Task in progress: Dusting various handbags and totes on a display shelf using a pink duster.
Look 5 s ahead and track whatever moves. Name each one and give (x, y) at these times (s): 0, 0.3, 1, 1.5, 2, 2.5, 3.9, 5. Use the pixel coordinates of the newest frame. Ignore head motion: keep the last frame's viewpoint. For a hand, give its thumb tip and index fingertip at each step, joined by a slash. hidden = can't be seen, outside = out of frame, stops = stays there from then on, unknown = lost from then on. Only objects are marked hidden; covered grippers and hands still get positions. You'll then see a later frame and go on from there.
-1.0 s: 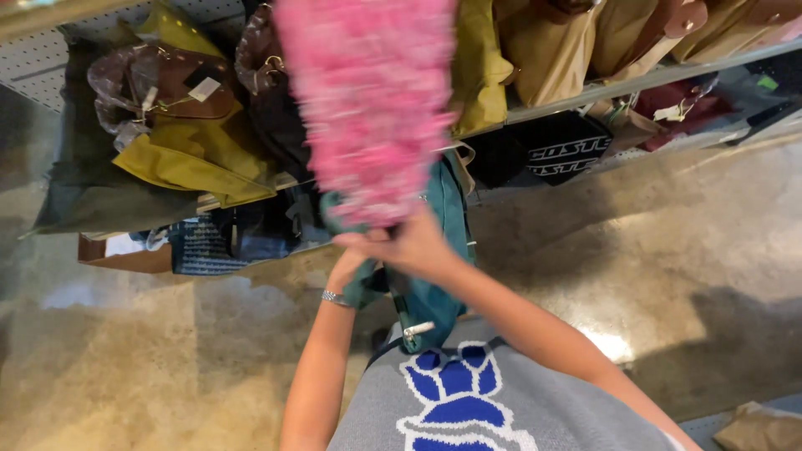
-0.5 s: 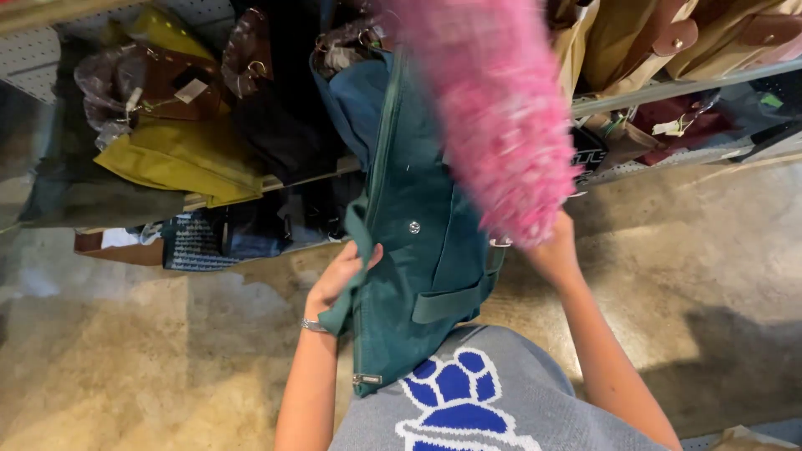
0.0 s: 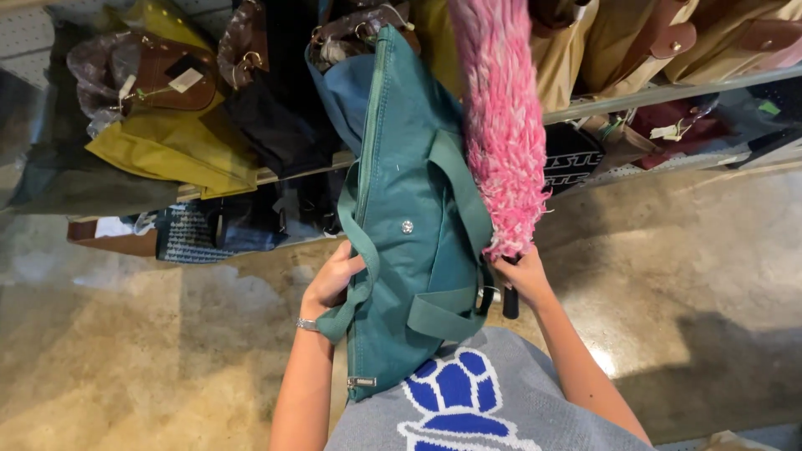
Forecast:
pink fluffy duster: (504, 125) (437, 106) (385, 63) (226, 93) (234, 136) (220, 83) (193, 97) (388, 174)
teal tote bag: (411, 219) (416, 268) (415, 249) (445, 244) (448, 235) (446, 183) (458, 227) (343, 258)
left hand: (367, 259)/(373, 235) (379, 254)/(387, 233) (382, 260)/(385, 250) (398, 281)/(405, 271) (382, 258)/(383, 240) (413, 239)/(397, 208) (422, 248)/(415, 235) (309, 246)/(327, 247)
right hand: (494, 257)/(495, 247) (423, 247)/(422, 228) (394, 160)/(389, 146) (459, 164)/(438, 138) (477, 187)/(460, 157) (451, 125)/(441, 94) (442, 161)/(427, 137) (440, 274)/(444, 262)

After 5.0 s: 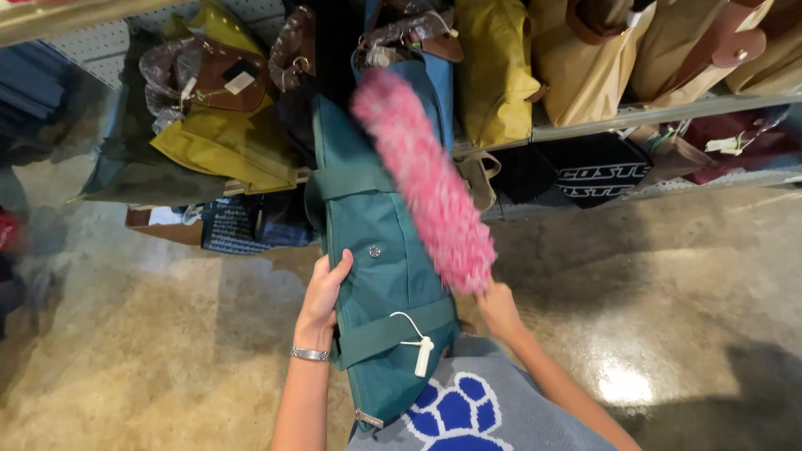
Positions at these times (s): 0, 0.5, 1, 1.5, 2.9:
pink fluffy duster: (426, 182) (397, 157) (379, 154) (350, 218) (314, 321)
teal tote bag: (378, 263) (366, 275) (319, 238) (319, 178) (339, 191)
left hand: (347, 250)/(364, 252) (331, 270)/(344, 271) (274, 234)/(294, 226) (270, 194)/(285, 201) (292, 212)/(311, 217)
right hand: (473, 284)/(477, 273) (460, 281)/(463, 268) (461, 291)/(463, 277) (457, 301)/(461, 298) (456, 258)/(466, 241)

